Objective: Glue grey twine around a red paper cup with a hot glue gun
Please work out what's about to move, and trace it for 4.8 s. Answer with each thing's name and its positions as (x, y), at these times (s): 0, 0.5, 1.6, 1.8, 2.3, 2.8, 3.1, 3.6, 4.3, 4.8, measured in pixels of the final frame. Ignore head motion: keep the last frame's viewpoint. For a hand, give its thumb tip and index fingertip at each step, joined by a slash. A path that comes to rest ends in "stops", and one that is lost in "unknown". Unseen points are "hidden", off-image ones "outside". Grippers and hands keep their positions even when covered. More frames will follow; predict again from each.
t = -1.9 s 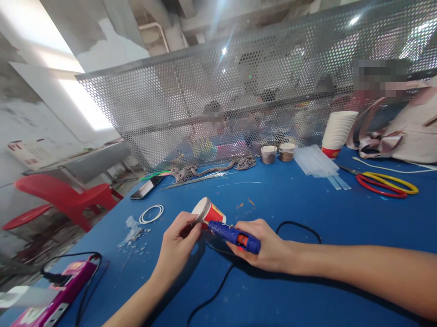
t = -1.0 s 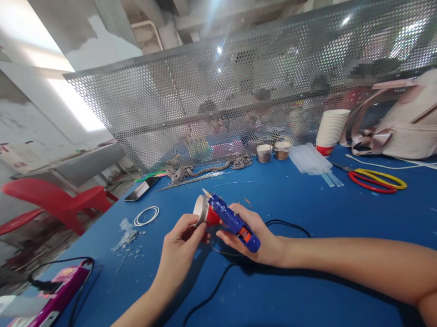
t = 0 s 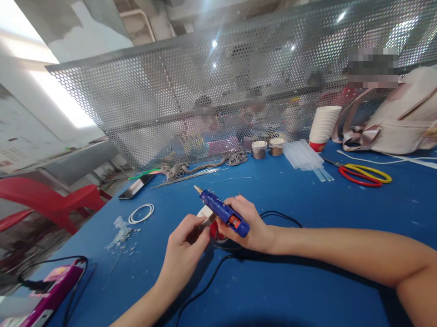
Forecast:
red paper cup: (212, 225) (215, 229) (211, 235) (209, 230) (203, 221) (202, 215) (199, 215) (194, 217) (202, 220) (209, 227)
blue hot glue gun: (223, 212) (224, 210) (226, 201) (225, 202) (229, 199) (221, 210) (231, 191) (246, 175) (229, 196) (223, 208)
grey twine: (208, 222) (207, 221) (209, 221) (208, 220) (200, 212) (198, 208) (196, 207) (192, 208) (199, 210) (206, 217)
left hand: (210, 227)/(213, 230) (210, 226)/(209, 235) (200, 221)/(204, 222) (199, 226)/(206, 218) (194, 220)/(194, 221) (196, 213)/(193, 219) (192, 213)/(188, 216) (186, 216)/(185, 217) (195, 217)/(197, 217) (201, 221)/(205, 221)
right hand: (220, 223)/(224, 221) (220, 220)/(225, 219) (219, 217)/(217, 212) (218, 219)/(217, 213) (216, 219)/(221, 211) (216, 229)/(217, 220) (225, 209)/(227, 205) (242, 188)/(243, 185) (218, 215)/(221, 206) (217, 222)/(221, 219)

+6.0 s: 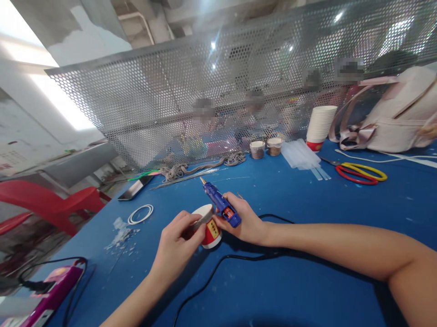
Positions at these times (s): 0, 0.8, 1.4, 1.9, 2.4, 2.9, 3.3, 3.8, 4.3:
red paper cup: (208, 227) (201, 218) (199, 218) (192, 210) (194, 210) (195, 211) stops
blue hot glue gun: (222, 203) (218, 204) (235, 201) (229, 217) (225, 223) (222, 223) stops
grey twine: (205, 218) (201, 218) (200, 223) (188, 207) (191, 206) (192, 209) stops
left hand: (203, 224)/(206, 226) (196, 227)/(207, 217) (187, 230)/(196, 224) (186, 217)/(186, 218) (191, 216)/(190, 215) (195, 218)/(195, 216) (195, 219)/(195, 216) stops
right hand: (216, 217)/(221, 212) (216, 218)/(215, 212) (227, 214)/(227, 211) (224, 228)/(230, 227) (220, 233)/(229, 235) (219, 234)/(229, 237) stops

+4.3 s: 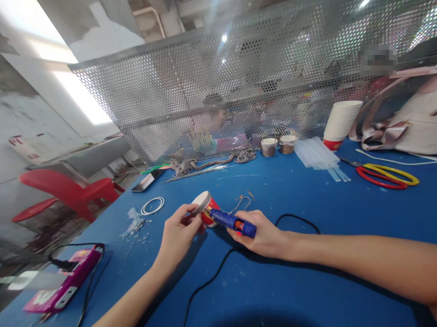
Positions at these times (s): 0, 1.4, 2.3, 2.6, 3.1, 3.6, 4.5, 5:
red paper cup: (207, 209) (207, 211) (207, 210) (208, 210) (208, 209) (209, 205) (217, 222) (217, 224)
blue hot glue gun: (233, 223) (235, 214) (238, 206) (238, 208) (241, 204) (225, 203) (224, 200) (224, 203)
grey twine: (203, 204) (203, 204) (203, 203) (203, 203) (203, 202) (204, 202) (209, 212) (210, 214)
left hand: (203, 215)/(204, 212) (199, 216)/(202, 213) (197, 217)/(202, 212) (198, 217)/(202, 212) (198, 215)/(201, 212) (207, 211)/(207, 210) (211, 218)/(213, 210) (210, 216)/(210, 214)
right hand: (230, 231)/(238, 235) (231, 223)/(239, 228) (233, 217)/(240, 221) (233, 219)/(239, 223) (234, 213)/(243, 219) (217, 217)/(222, 210) (221, 211)/(224, 209) (220, 214)/(223, 210)

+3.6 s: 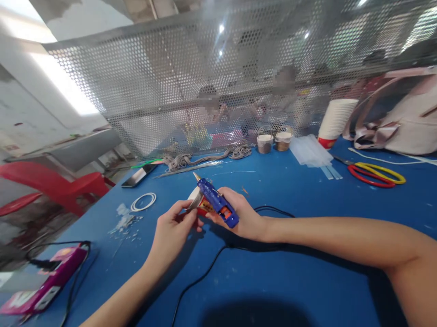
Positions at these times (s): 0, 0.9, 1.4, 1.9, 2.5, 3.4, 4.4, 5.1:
red paper cup: (201, 203) (209, 221) (209, 223) (209, 225) (205, 224) (205, 222) (203, 213) (187, 199)
grey twine: (196, 201) (201, 211) (201, 213) (201, 213) (200, 211) (198, 213) (198, 206) (185, 195)
left hand: (199, 210)/(199, 209) (203, 217)/(205, 209) (201, 215)/(203, 213) (202, 215)/(202, 216) (197, 214)/(198, 225) (200, 219)/(202, 215) (199, 213)/(194, 216) (186, 207)/(184, 209)
right hand: (209, 216)/(214, 209) (213, 210)/(217, 208) (212, 213)/(215, 209) (209, 215)/(216, 210) (211, 212)/(211, 205) (210, 218)/(210, 210) (212, 214)/(214, 209) (214, 216)/(221, 218)

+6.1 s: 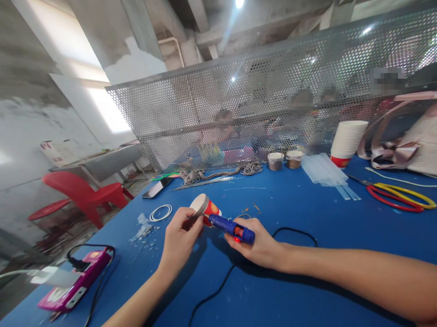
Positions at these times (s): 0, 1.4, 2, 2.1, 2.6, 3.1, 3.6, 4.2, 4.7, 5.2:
red paper cup: (205, 210) (206, 214) (207, 215) (207, 215) (216, 221) (222, 229) (222, 232) (221, 233) (220, 236) (224, 227)
blue hot glue gun: (231, 228) (234, 219) (237, 214) (239, 211) (232, 216) (232, 210) (231, 213) (234, 209) (233, 204) (230, 210)
grey twine: (203, 206) (202, 208) (202, 207) (202, 207) (213, 216) (216, 220) (216, 222) (217, 221) (215, 223) (218, 221)
left hand: (204, 217)/(201, 221) (201, 219)/(198, 222) (199, 218)/(196, 221) (200, 217)/(197, 221) (215, 223)/(212, 230) (217, 226)/(215, 229) (216, 226)/(212, 234) (213, 223)/(210, 237) (205, 218)/(209, 237) (219, 229)/(222, 222)
right hand: (227, 237)/(237, 242) (230, 228)/(238, 234) (231, 223)/(240, 230) (233, 220)/(242, 227) (224, 227)/(226, 224) (226, 222)/(229, 220) (227, 223)/(230, 222) (227, 220)/(230, 217) (226, 222)/(225, 213) (228, 225)/(228, 218)

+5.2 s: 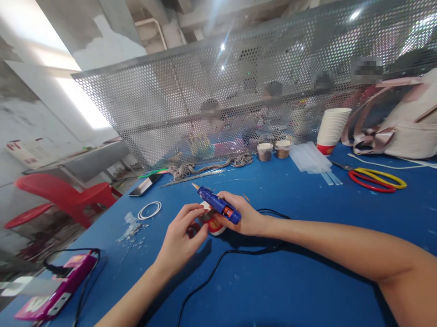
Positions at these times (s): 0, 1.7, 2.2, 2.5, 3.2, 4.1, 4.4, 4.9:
red paper cup: (212, 221) (208, 214) (209, 218) (208, 218) (200, 210) stops
blue hot glue gun: (218, 203) (219, 202) (225, 205) (224, 206) (224, 205) (230, 223) (230, 221) (231, 218)
grey twine: (206, 215) (202, 209) (205, 213) (204, 213) (196, 207) stops
left hand: (207, 223)/(210, 216) (198, 225)/(195, 214) (206, 224)/(206, 216) (204, 221)/(205, 218) (196, 215)/(193, 215) stops
right hand: (217, 218)/(216, 211) (214, 219)/(216, 208) (217, 219)/(222, 213) (216, 219)/(220, 214) (215, 218)/(217, 213) (224, 234)/(233, 237) (225, 231)/(234, 235) (226, 230)/(235, 234)

